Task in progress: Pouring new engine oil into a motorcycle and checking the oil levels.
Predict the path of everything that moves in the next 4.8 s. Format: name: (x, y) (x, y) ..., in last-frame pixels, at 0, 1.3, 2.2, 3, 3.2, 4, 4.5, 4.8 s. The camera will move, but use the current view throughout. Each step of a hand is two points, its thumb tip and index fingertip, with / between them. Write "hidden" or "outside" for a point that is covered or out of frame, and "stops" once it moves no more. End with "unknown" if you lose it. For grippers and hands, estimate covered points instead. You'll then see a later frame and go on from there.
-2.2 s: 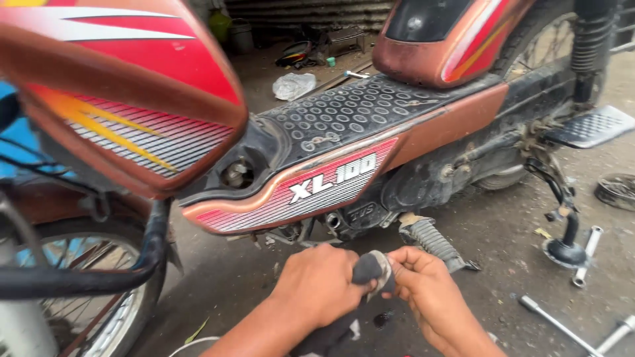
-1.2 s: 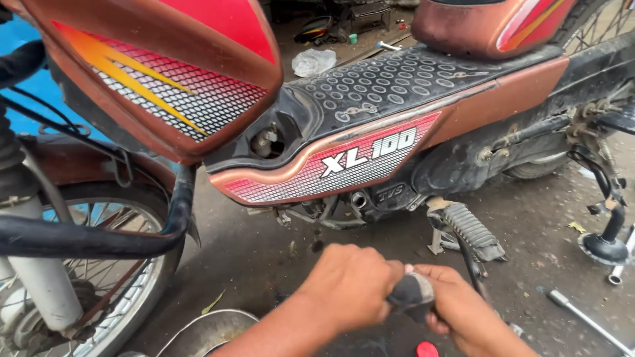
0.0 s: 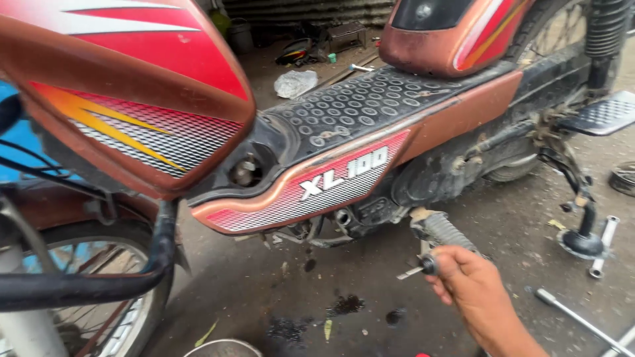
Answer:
oil dipstick with black cap: (425, 266) (320, 238) hidden hidden hidden hidden hidden hidden
left hand: (367, 341)/(373, 328) (324, 230)/(319, 219) (344, 210)/(332, 220) (346, 217)/(331, 227) (352, 208)/(332, 221) (353, 215)/(339, 220) (345, 227)/(337, 209) (341, 218)/(338, 209)
right hand: (438, 256)/(426, 257) (501, 323)/(459, 268) (492, 291)/(479, 269) (486, 281)/(481, 266) (481, 283)/(479, 269) (493, 281)/(478, 267) (484, 277)/(475, 263) (481, 278)/(473, 263)

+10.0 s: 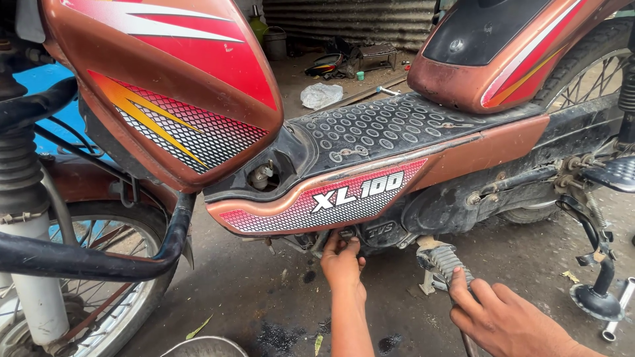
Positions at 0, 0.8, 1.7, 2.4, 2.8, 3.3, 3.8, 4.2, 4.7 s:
left hand: (358, 238)/(345, 227) (356, 241)/(341, 229) (341, 242)/(331, 228) (347, 241)/(336, 225) (341, 235)/(344, 233) (343, 237)/(344, 233) (343, 236)/(346, 231) (344, 231)/(342, 226) (344, 231)/(338, 233)

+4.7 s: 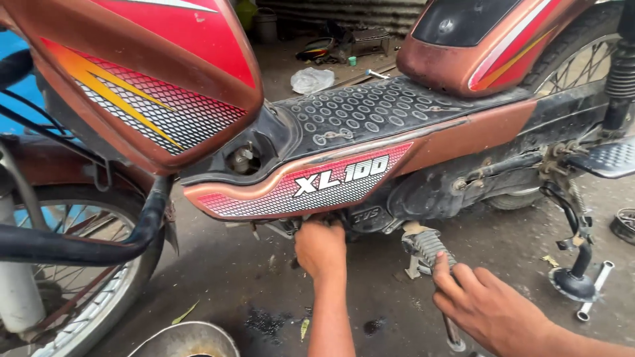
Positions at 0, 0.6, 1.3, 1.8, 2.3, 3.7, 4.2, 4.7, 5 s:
orange-handled pliers: hidden hidden hidden hidden (341, 280) (354, 272) (336, 261) (341, 262) (338, 279)
left hand: (333, 221)/(327, 224) (338, 216)/(323, 228) (338, 224)/(329, 211) (315, 271)/(316, 263) (305, 143)/(303, 145) (302, 159)/(284, 169) (302, 161)/(285, 170) (306, 158)/(289, 169) (307, 162)/(290, 172)

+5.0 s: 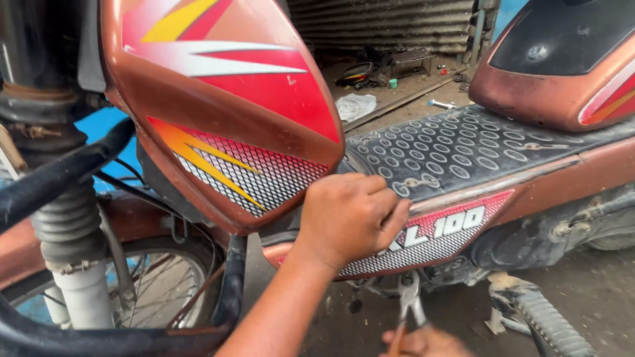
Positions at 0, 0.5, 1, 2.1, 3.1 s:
orange-handled pliers: (410, 317) (387, 311) (374, 306) (445, 319) (457, 298)
left hand: (407, 205)/(384, 216) (406, 204)/(380, 216) (402, 197)/(378, 210) (417, 272)/(399, 282) (454, 283)/(448, 304)
right hand: (421, 334)/(404, 322) (382, 331)/(379, 309) (365, 303)/(363, 295) (436, 313)/(412, 311) (526, 299)/(456, 320)

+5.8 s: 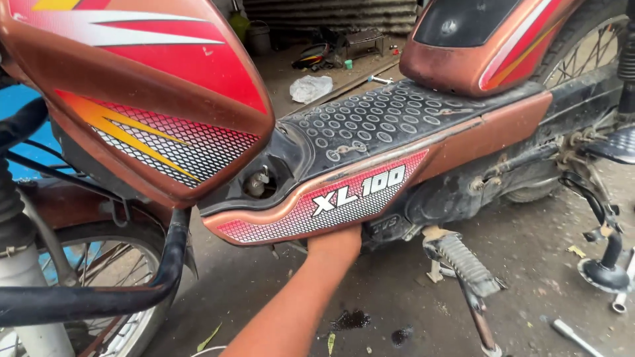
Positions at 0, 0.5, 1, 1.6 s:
dark grey cloth rag: hidden (452, 340) (384, 315) (401, 354)
left hand: (354, 228)/(353, 208) (397, 312)/(389, 325) (372, 274)/(366, 278) outside

